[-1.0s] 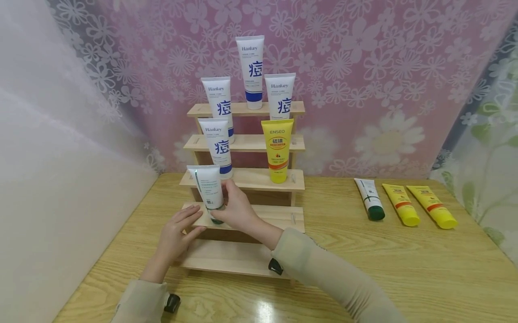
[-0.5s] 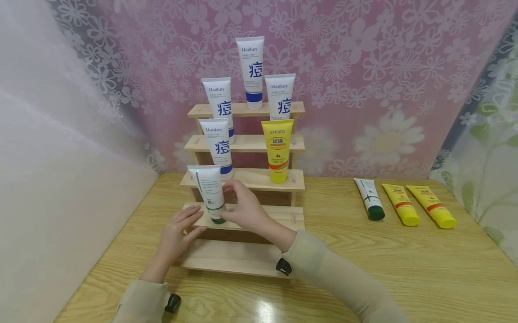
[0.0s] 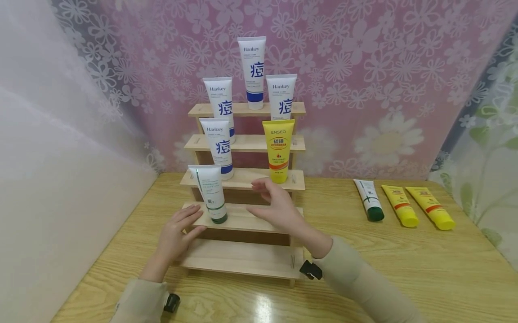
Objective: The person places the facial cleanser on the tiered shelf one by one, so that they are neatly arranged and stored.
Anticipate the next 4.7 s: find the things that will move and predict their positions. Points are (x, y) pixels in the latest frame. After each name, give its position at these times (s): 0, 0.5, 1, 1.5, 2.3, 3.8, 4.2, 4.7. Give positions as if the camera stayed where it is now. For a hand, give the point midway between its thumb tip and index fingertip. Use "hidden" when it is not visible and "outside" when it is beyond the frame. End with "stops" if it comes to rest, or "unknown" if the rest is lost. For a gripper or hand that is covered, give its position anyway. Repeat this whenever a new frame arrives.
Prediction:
white tube with green cap: (369, 199) (369, 199) (369, 199) (369, 199) (369, 199) (366, 195) (362, 196) (354, 189)
right hand: (255, 196) (289, 194) (322, 194) (353, 194) (375, 193) (371, 206) (370, 207) (361, 201)

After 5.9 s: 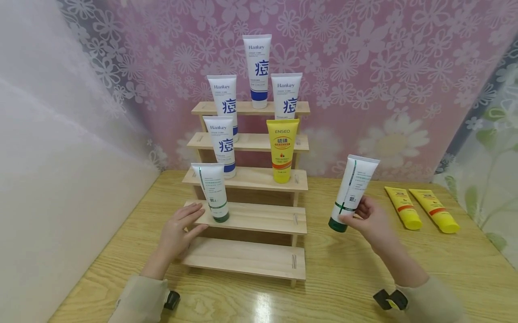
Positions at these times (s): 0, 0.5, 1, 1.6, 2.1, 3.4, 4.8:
white tube with green cap: (353, 192) (326, 191) (295, 193) (278, 194) stops
right hand: (349, 204) (321, 203) (295, 204) (282, 207) (281, 207) (333, 203) (414, 202)

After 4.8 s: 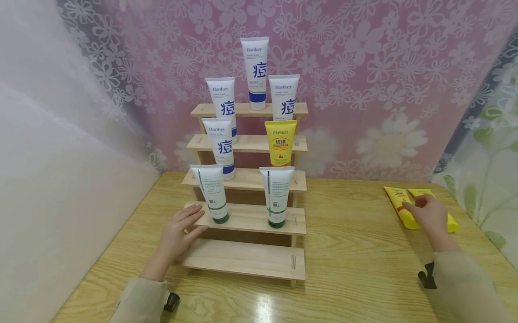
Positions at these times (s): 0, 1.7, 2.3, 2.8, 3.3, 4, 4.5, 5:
yellow cleanser tube: (402, 207) (399, 204) (393, 201) (380, 198) (377, 197) (367, 202) (346, 215) (312, 232)
right hand: (412, 201) (405, 214) (400, 211) (385, 209) (375, 208) (360, 216) (342, 229) (309, 241)

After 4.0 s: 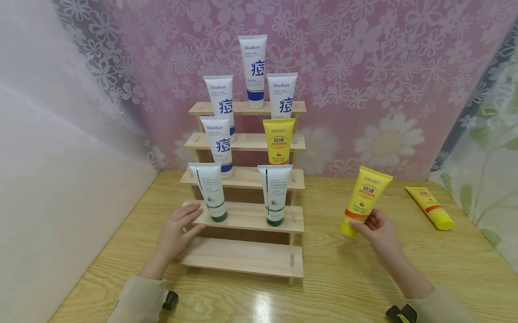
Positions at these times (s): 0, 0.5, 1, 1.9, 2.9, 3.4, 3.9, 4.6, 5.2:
yellow cleanser tube: (364, 200) (344, 213) (310, 230) (243, 237) (210, 235) stops
right hand: (358, 214) (339, 227) (307, 239) (250, 246) (218, 241) (215, 241) (216, 242) (251, 243) (291, 235)

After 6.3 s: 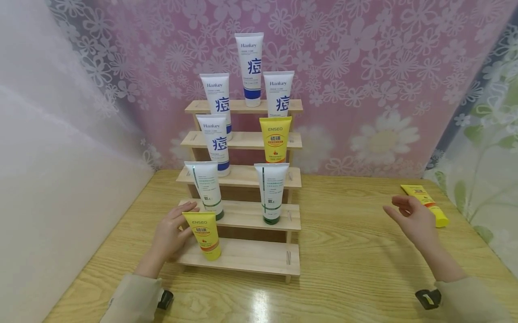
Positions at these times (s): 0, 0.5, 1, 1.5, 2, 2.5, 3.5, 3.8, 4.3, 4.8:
yellow cleanser tube: (426, 205) (426, 205) (426, 205) (423, 205) (424, 204) (421, 202) (396, 199) (386, 197) (372, 203) (354, 221)
right hand: (393, 202) (418, 200) (438, 200) (438, 203) (438, 206) (430, 208) unknown

